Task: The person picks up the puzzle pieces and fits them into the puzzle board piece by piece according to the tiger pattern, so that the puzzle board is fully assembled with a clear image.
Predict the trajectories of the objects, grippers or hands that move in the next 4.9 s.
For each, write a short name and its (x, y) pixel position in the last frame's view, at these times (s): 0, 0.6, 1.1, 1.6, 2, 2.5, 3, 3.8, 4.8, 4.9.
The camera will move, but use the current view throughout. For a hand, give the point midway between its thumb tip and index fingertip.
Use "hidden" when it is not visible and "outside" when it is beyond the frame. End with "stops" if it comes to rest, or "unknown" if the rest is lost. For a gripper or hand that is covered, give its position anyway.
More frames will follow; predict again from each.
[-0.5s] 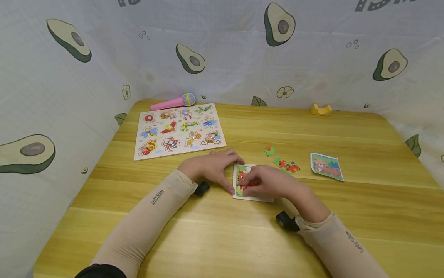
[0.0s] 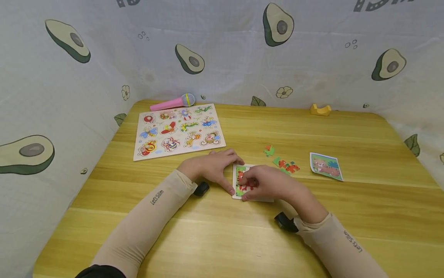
green puzzle piece with tiger ear: (270, 151) (270, 151) (270, 151) (270, 151) (270, 151) (270, 152) (275, 156) (268, 154) (263, 165) (260, 167)
right hand: (251, 195) (250, 192) (251, 192) (264, 174) (280, 154) (280, 153) (278, 156) (279, 156) (274, 165) (273, 167)

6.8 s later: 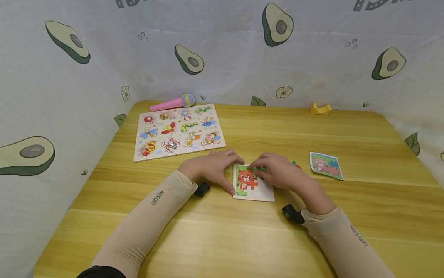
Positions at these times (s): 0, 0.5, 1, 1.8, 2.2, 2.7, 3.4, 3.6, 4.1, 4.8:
orange and green tiger-paw puzzle piece: hidden hidden hidden (285, 174) (284, 175) (284, 175) (284, 182) (283, 180) (284, 182) (275, 177)
right hand: (260, 173) (259, 173) (275, 166) (294, 178) (292, 179) (293, 179) (295, 181) (295, 181) (296, 185) (288, 182)

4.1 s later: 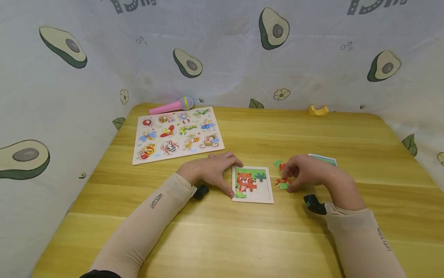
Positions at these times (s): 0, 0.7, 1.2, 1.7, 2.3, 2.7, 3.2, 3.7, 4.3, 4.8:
orange and green tiger-paw puzzle piece: (282, 184) (274, 179) (261, 184) (254, 191) (253, 192) stops
right hand: (294, 186) (286, 183) (273, 188) (266, 195) (263, 196) (258, 197) (258, 197) (261, 196) (279, 183) (300, 170)

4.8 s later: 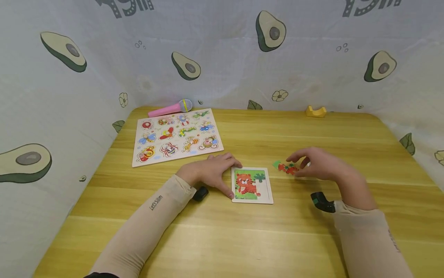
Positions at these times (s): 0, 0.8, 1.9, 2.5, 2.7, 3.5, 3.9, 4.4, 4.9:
right hand: (299, 170) (287, 167) (287, 167) (286, 166) (285, 167) (286, 170) stops

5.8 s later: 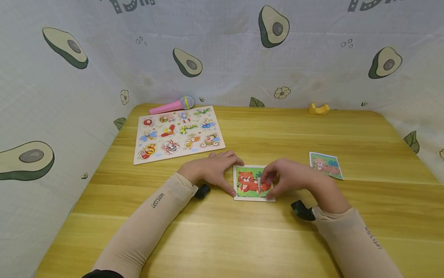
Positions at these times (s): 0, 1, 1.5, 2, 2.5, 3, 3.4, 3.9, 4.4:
right hand: (273, 193) (271, 194) (271, 195) (272, 196) (281, 184) (299, 170) (299, 171) (301, 174) (302, 178)

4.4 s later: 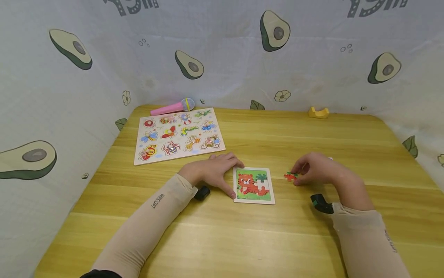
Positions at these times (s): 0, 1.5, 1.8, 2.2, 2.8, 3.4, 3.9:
orange and green tiger-tail puzzle piece: (291, 178) (276, 180) (268, 184) (262, 186) stops
right hand: (302, 181) (288, 183) (281, 187) (275, 188) (273, 186) (269, 186) (268, 187)

